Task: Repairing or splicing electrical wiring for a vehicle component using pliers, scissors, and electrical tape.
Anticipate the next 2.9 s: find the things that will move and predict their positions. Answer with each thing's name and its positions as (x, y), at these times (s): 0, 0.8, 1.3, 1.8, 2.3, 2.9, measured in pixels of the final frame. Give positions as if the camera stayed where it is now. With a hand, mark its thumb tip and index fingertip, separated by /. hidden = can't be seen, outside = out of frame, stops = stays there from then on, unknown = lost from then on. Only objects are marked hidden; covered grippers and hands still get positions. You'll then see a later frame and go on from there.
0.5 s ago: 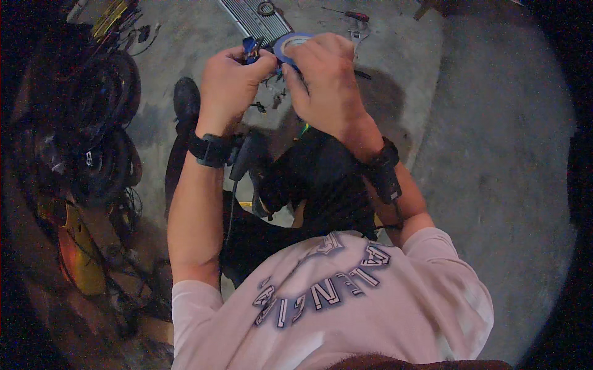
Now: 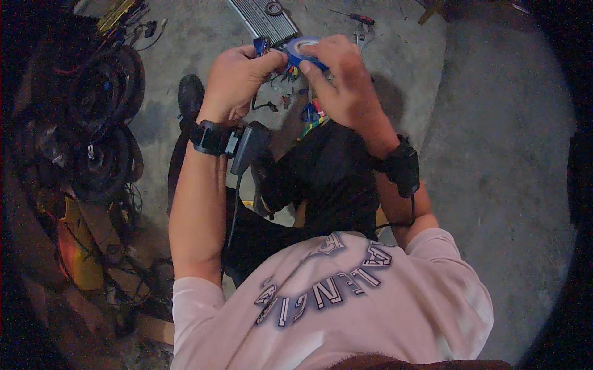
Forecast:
roll of blue electrical tape: (304, 53) (305, 55) (310, 54) (327, 66) (331, 59) (333, 67)
wire bundle with blue-taped ends: (263, 48) (266, 52) (259, 50) (271, 62) (272, 54) (274, 59)
left hand: (283, 57)/(280, 63) (287, 61)/(283, 64) (284, 57)/(282, 60) (291, 76)/(288, 77) (292, 61)/(294, 65) (308, 74)/(301, 70)
right hand: (307, 70)/(306, 52) (300, 67)/(303, 52) (307, 56)/(308, 52) (336, 51)/(334, 58) (343, 50)/(337, 57) (338, 60)/(338, 63)

